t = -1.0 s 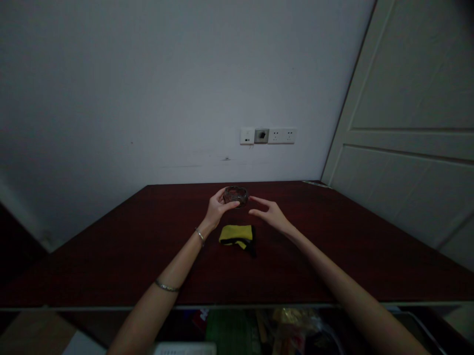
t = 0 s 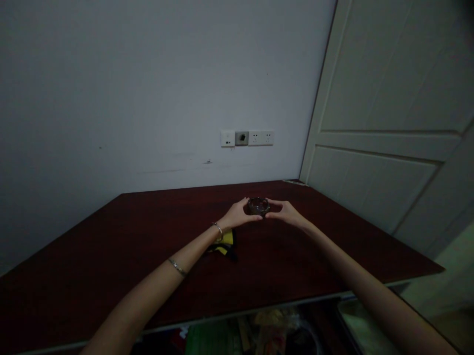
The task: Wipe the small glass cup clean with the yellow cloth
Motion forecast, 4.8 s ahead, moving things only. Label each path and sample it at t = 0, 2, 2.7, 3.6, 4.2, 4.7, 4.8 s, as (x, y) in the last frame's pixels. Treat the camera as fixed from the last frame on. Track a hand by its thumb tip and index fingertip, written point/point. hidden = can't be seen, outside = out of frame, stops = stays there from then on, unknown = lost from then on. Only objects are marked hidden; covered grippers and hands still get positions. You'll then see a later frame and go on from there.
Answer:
small glass cup: (258, 206) (285, 216) stops
right hand: (266, 216)/(263, 200) (293, 224)/(288, 212) (292, 187)/(288, 191) (238, 214)/(237, 209) stops

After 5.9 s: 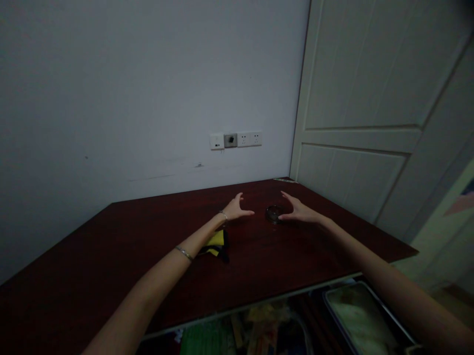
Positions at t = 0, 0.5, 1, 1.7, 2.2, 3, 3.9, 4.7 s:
small glass cup: (275, 214) (277, 213) (277, 212) (248, 207) (190, 214) (176, 223) stops
yellow cloth with black trim: (215, 243) (215, 243) (215, 243) (215, 243) (215, 243) (215, 243) (215, 243) (204, 246)
left hand: (253, 213)/(242, 192) (276, 225)/(265, 200) (276, 223)/(265, 199) (246, 217)/(237, 192) (186, 225)/(183, 201) (172, 235)/(169, 210) (171, 236)/(172, 213) (199, 239)/(208, 224)
right hand: (281, 218)/(281, 192) (280, 223)/(281, 198) (280, 222)/(281, 198) (250, 215)/(256, 190) (191, 225)/(198, 197) (176, 236)/(183, 206) (182, 234)/(186, 211) (213, 248)/(214, 238)

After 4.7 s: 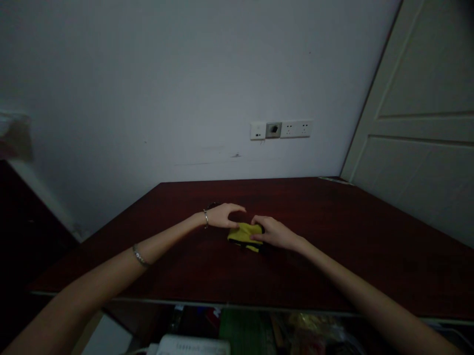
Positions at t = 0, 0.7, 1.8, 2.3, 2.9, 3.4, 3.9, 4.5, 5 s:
yellow cloth with black trim: (247, 235) (240, 216) (206, 227) (205, 228) (205, 228) (205, 228) (205, 228) (205, 227) (219, 216)
left hand: (238, 227)/(247, 214) (228, 223)/(229, 219) (194, 225)/(197, 221) (245, 213)/(247, 203) (261, 224)/(255, 211) unknown
right hand: (252, 238)/(252, 229) (264, 204)/(266, 200) (231, 224)/(234, 221) (268, 210)/(268, 202) (269, 215)/(270, 208) (270, 215)/(270, 208) (242, 220)/(240, 222) (231, 226)/(226, 222) (244, 210)/(238, 208)

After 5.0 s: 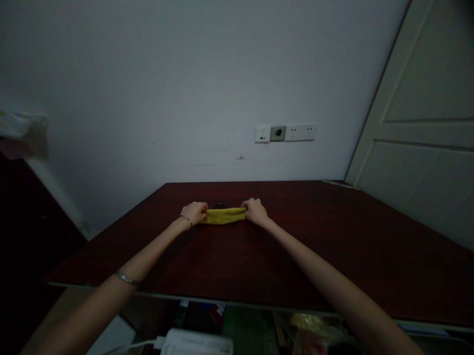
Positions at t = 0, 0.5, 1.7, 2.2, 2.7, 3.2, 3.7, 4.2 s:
small glass cup: (220, 207) (220, 207) (221, 206) (238, 203) (268, 209) (267, 212) (266, 214) (267, 219)
yellow cloth with black trim: (224, 216) (221, 215) (222, 214) (238, 212) (267, 221) (266, 224) stops
left hand: (204, 215)/(207, 212) (208, 211)/(208, 203) (209, 197)/(215, 199) unknown
right hand: (248, 211)/(242, 209) (236, 204)/(231, 201) (230, 195)/(225, 198) (248, 192)/(241, 195) (278, 200)/(268, 200) (273, 203)/(265, 203) (272, 206)/(264, 205) (263, 208)/(263, 198)

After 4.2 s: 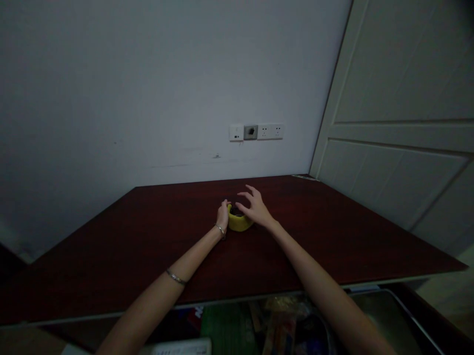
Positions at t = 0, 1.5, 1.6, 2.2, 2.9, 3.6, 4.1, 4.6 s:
yellow cloth with black trim: (238, 223) (243, 201) (241, 200) (246, 199) (240, 211) (239, 213) (241, 213) (244, 207)
left hand: (226, 200)/(233, 202) (244, 202)/(242, 195) (241, 198)/(239, 194) (240, 225)/(238, 201) (243, 228)/(238, 210) stops
right hand: (238, 205)/(238, 196) (244, 197)/(246, 183) (244, 204)/(244, 186) (254, 204)/(244, 193) (256, 215)/(237, 214) (250, 218)/(239, 217) (246, 216)/(242, 219) (253, 208)/(241, 208)

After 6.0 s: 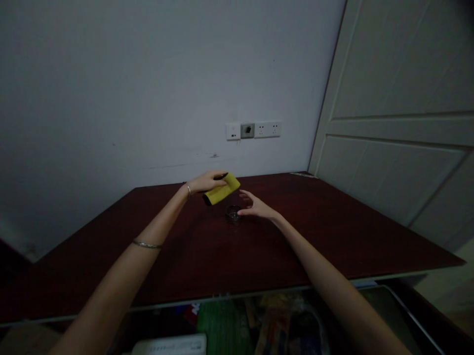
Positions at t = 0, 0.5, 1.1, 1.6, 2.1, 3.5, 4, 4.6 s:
yellow cloth with black trim: (222, 189) (232, 207) (233, 207) (231, 209) (228, 210) (243, 194) (228, 208) (230, 210)
left hand: (227, 185)/(231, 180) (232, 208)/(240, 207) (237, 213)/(234, 201) (236, 214)/(230, 202) (231, 215)/(226, 210) (233, 217)/(229, 195) (238, 225)/(235, 203) (237, 224)/(232, 204)
right hand: (239, 213)/(239, 190) (234, 226)/(236, 197) (233, 225)/(238, 198) (232, 226)/(237, 206) (232, 225)/(236, 206) (244, 195)/(241, 190) (234, 214)/(232, 211) (235, 215)/(234, 217)

